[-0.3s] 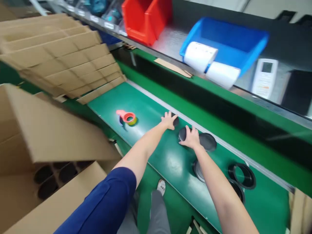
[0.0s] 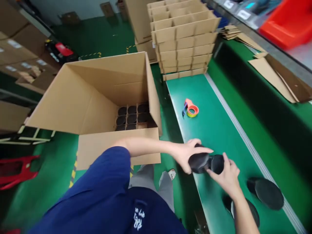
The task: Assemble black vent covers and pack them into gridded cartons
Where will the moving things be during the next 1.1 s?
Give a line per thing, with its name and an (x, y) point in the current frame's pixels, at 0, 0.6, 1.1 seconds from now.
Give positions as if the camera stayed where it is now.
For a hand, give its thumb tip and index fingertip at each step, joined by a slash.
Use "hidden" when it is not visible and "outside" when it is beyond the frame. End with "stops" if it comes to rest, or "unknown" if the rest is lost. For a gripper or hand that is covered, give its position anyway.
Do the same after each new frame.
black round vent assembly: (199, 161) (133, 121) (141, 127)
black round vent assembly: (216, 164) (141, 117) (150, 125)
left hand: (191, 174)/(212, 150) (131, 128)/(135, 116) (140, 132)/(144, 123)
right hand: (209, 168)/(224, 153) (140, 125)/(143, 110) (149, 131)/(149, 121)

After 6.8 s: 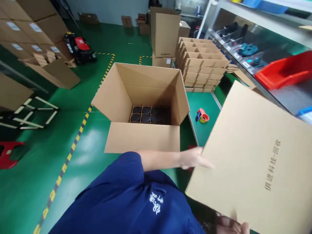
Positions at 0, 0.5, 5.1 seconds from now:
flat printed cardboard sheet: (258, 162) (130, 61) (143, 119)
left hand: (216, 173)/(220, 164) (53, 63)/(86, 64) (52, 13)/(69, 21)

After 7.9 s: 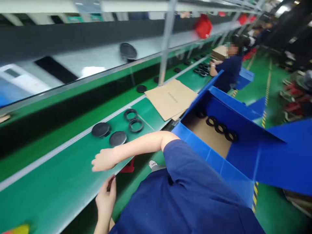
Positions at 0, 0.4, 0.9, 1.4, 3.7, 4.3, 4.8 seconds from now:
bunch of black plastic rings: (219, 127) (219, 127) (219, 127) (217, 123) hidden (114, 139) (115, 139)
left hand: (116, 180)/(116, 176) (167, 144)/(171, 139) (185, 147)/(200, 136) (180, 141)/(186, 139) (109, 139)/(110, 140) (78, 165)/(82, 165) (103, 141)/(103, 138)
right hand: (105, 167)/(104, 170) (169, 126)/(166, 123) (225, 137)/(222, 135) (230, 125)/(232, 126) unknown

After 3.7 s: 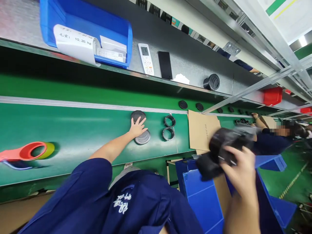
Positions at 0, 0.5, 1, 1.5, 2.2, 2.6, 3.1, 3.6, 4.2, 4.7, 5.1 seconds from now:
black louvered vent cover: (183, 105) (183, 105) (183, 105) (177, 104) (140, 120) (138, 128) (140, 130) (135, 141) (135, 118) (137, 121) (137, 121)
black louvered vent cover: (199, 107) (199, 107) (199, 107) (199, 107) (199, 107) (199, 107) (199, 107) (199, 107) (199, 107) (199, 107) (190, 106)
left hand: (147, 129)/(145, 129) (116, 132)/(116, 133) (143, 128)/(143, 124) (146, 122)/(144, 119) (137, 111)/(145, 109) (132, 119)/(144, 117) (130, 122)/(144, 121) (132, 132)/(140, 131) (117, 140)/(120, 138) (137, 124)/(133, 123) unknown

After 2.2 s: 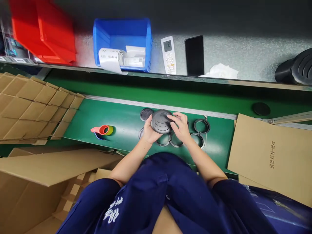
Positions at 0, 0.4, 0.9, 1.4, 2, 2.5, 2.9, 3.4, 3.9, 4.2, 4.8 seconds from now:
black louvered vent cover: (162, 122) (156, 132) (157, 135) (156, 140) (161, 117) (163, 121) stops
black louvered vent cover: (261, 109) (261, 109) (261, 109) (261, 109) (261, 109) (261, 109) (250, 105) (170, 119) (140, 139) (133, 144) (146, 150)
left hand: (152, 116)/(161, 114) (144, 125)/(156, 124) (142, 127)/(157, 127) (150, 133)/(158, 134) (140, 136)/(144, 135) (158, 126)/(156, 124) unknown
right hand: (171, 123)/(168, 118) (163, 129)/(156, 128) (166, 127)/(156, 130) (152, 152)/(152, 132) (152, 118)/(155, 108) (239, 95)/(237, 95) (257, 96)/(256, 99) (185, 118)/(186, 121) (145, 146)/(152, 144) (136, 150)/(138, 140) (141, 141)/(144, 141)

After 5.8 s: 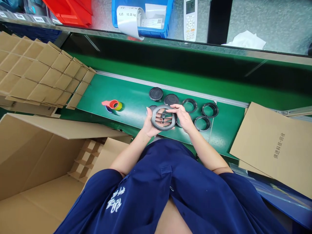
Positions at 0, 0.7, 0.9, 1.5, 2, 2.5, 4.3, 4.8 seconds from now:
black louvered vent cover: (171, 100) (171, 100) (171, 100) (171, 100) (171, 100) (171, 100) (171, 100) (169, 108)
black louvered vent cover: (164, 118) (168, 117) (168, 118) (158, 115) (159, 122) (84, 167) hidden (66, 151)
black round vent assembly: hidden (153, 111) (150, 111) (137, 107) (123, 133) (21, 207) (34, 147) (34, 147)
left hand: (147, 105)/(169, 109) (158, 114)/(158, 113) (155, 117)/(154, 111) (145, 115)/(140, 104) (134, 140)/(121, 125) (68, 182)/(50, 190) unknown
right hand: (179, 109)/(166, 111) (162, 126)/(166, 110) (161, 124)/(166, 110) (153, 121)/(154, 108) (160, 129)/(152, 117) (84, 175)/(62, 168) (124, 119)/(126, 113) (163, 112)/(163, 99)

